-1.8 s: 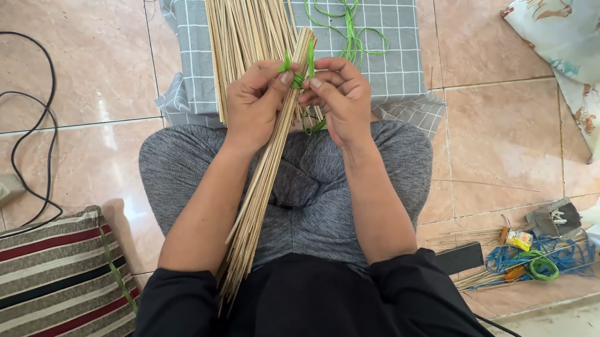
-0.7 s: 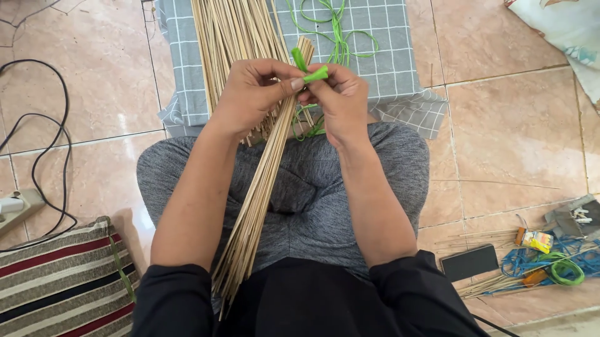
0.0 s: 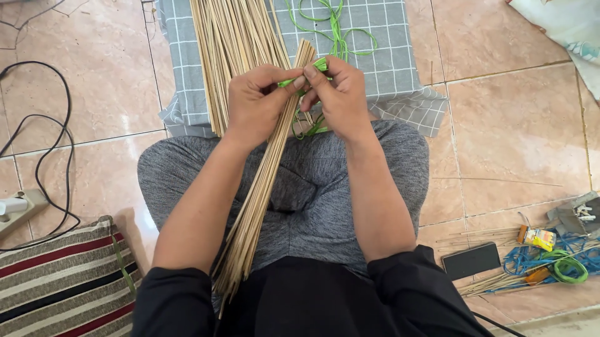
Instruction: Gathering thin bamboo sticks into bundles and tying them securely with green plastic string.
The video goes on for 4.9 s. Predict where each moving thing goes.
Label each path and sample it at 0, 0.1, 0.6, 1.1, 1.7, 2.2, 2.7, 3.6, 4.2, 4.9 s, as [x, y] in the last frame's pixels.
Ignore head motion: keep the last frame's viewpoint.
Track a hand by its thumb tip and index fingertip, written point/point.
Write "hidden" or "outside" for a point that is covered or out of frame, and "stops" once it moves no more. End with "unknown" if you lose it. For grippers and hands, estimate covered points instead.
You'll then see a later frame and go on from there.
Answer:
bamboo stick bundle tied with green string: [267, 172] [268, 170] [273, 171] [273, 168] [267, 172] [258, 171] [267, 170] [422, 19] [401, 0] [376, 2]
short green plastic string: [302, 77] [303, 77] [309, 82] [301, 87] [291, 79] [283, 86] [291, 90] [431, 81] [406, 57] [383, 68]
left hand: [298, 83]/[301, 73] [297, 84]/[304, 74] [305, 87]/[303, 86] [297, 75]/[301, 84] [293, 76]/[295, 82] [265, 60]/[270, 62] [272, 75]/[277, 77] [156, 78]/[165, 74] [175, 80]/[179, 75] [194, 86]/[197, 81]
right hand: [307, 70]/[304, 77] [308, 68]/[305, 77] [323, 54]/[331, 26] [325, 80]/[336, 46] [301, 89]/[304, 85] [301, 104]/[295, 100] [285, 101]/[282, 98] [418, 87]/[439, 53] [403, 66]/[413, 42] [373, 67]/[394, 43]

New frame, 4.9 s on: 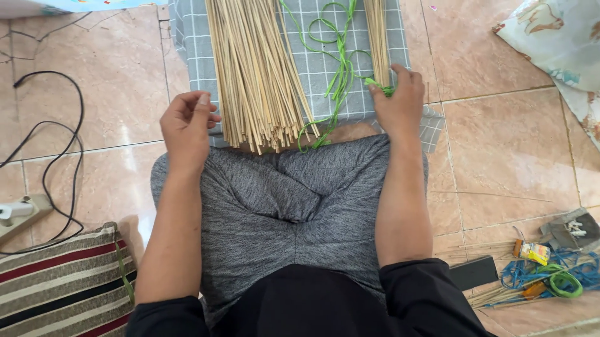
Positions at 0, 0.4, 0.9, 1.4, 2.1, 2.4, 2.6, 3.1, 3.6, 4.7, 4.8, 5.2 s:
untied bundle of bamboo sticks: hidden hidden hidden hidden hidden hidden hidden hidden [219, 42] [225, 53] [221, 52] [211, 51]
left hand: [205, 100]/[207, 95] [216, 93]/[208, 89] [227, 63]/[216, 71] [236, 72]/[218, 76] [232, 74]/[221, 72] [233, 76]/[221, 75] [233, 75]/[220, 73] [228, 80]/[202, 45] [225, 77]/[200, 46] [235, 72]/[215, 46] [228, 69]/[211, 42] [231, 70]/[197, 42]
right hand: [374, 87]/[394, 66] [374, 79]/[392, 64] [335, 95]/[346, 76] [324, 92]/[329, 76] [276, 121]/[285, 98] stops

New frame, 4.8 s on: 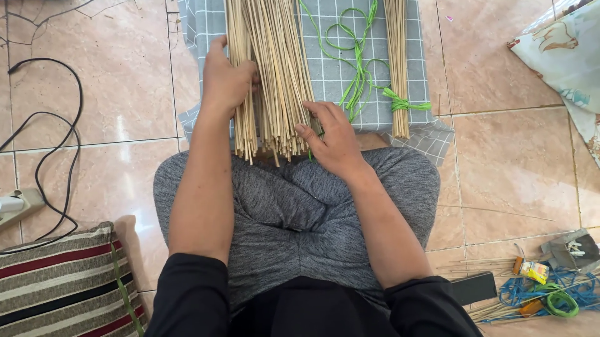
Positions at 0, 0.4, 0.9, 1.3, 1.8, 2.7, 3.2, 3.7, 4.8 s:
untied bundle of bamboo sticks: [239, 49] [229, 48] [233, 46] [234, 47] [238, 47] [232, 36] [205, 31] [220, 29] [210, 31]
left hand: [246, 68]/[229, 38] [249, 69]/[215, 37] [243, 77]/[210, 34] [239, 77]/[222, 49] [241, 81]/[211, 31] [233, 73]/[218, 55] [228, 70]/[220, 63] [236, 70]/[223, 68] [230, 53]/[224, 57]
right hand: [298, 127]/[305, 104] [298, 126]/[306, 103] [298, 126]/[305, 103] [298, 125]/[305, 103] [297, 126]/[305, 103] [298, 126]/[305, 101] [300, 126]/[306, 102] [302, 129]/[306, 103] [302, 128]/[307, 92]

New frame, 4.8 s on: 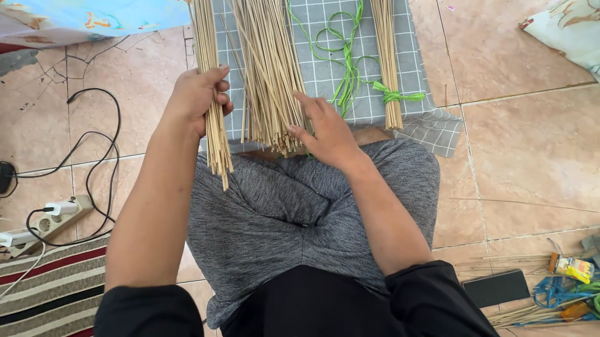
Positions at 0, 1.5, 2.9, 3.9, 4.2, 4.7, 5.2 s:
untied bundle of bamboo sticks: [206, 51] [219, 45] [166, 47] [190, 49] [197, 49] [233, 39] [326, 23]
left hand: [223, 67]/[222, 72] [246, 77]/[250, 87] [195, 35]/[195, 37] [216, 52]/[214, 51] [219, 50]/[225, 63] [266, 84]/[265, 100] [291, 104]/[281, 94]
right hand: [291, 126]/[294, 94] [285, 119]/[291, 77] [322, 94]/[319, 86] [311, 104]/[308, 98] [310, 106]/[306, 101] [273, 113]/[310, 46] [235, 64]/[233, 52]

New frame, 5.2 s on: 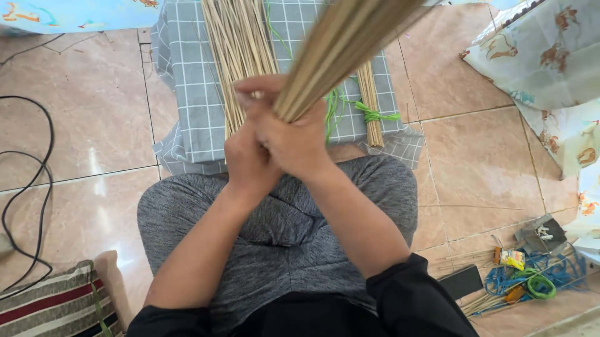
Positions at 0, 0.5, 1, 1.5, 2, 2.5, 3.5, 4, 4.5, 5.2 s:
untied bundle of bamboo sticks: [330, 56] [121, 71] [169, 71] [153, 65] [291, 66] [172, 63] [100, 71] [147, 67] [173, 64] [208, 82]
long green plastic string: hidden hidden hidden [376, 82] [375, 107] [370, 102] [355, 80] [351, 91] [332, 104] [332, 104]
left hand: [285, 130]/[275, 121] [208, 89]/[214, 95] [212, 84]/[215, 87] [201, 81]/[210, 95] [314, 133]/[312, 122] [244, 119]/[256, 117] [167, 62]/[179, 69] [197, 69]/[203, 95] [218, 87]/[221, 102] [245, 107]/[245, 133]
right hand: [237, 95]/[237, 83] [357, 99]/[359, 79] [350, 111]/[345, 102] [400, 83]/[397, 67] [389, 96]/[390, 79] [439, 78]/[434, 74] [347, 88]/[340, 69] [339, 92]/[329, 80] [329, 82]/[335, 55] [280, 119]/[284, 110]

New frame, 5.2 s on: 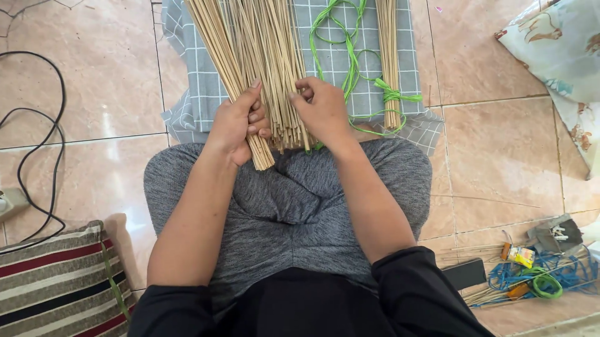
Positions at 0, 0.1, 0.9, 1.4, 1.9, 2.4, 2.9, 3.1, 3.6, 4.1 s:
untied bundle of bamboo sticks: [218, 49] [219, 48] [220, 49] [236, 49] [216, 47] [186, 51] [197, 54] [190, 53] [189, 55] [124, 73]
few thin bamboo sticks: hidden hidden [323, 49] [276, 64] hidden hidden hidden hidden hidden hidden
single thin bamboo stick: hidden hidden hidden [312, 42] [312, 42] [312, 42] [312, 46] [331, 47] [243, 65] hidden
left hand: [256, 79]/[254, 108] [257, 79]/[255, 107] [256, 78]/[255, 107] [267, 76]/[290, 94] [264, 79]/[278, 98] [245, 73]/[265, 91] [250, 81]/[268, 90] [245, 78]/[262, 83] [255, 82]/[270, 79] [210, 78]/[232, 78]
right hand: [292, 96]/[296, 87] [288, 96]/[296, 85] [333, 88]/[326, 85] [297, 119]/[289, 114] [283, 124]/[276, 112] [293, 112]/[297, 109] [311, 97]/[308, 91] [326, 97]/[326, 86] [278, 113]/[277, 111] [345, 122]/[296, 101]

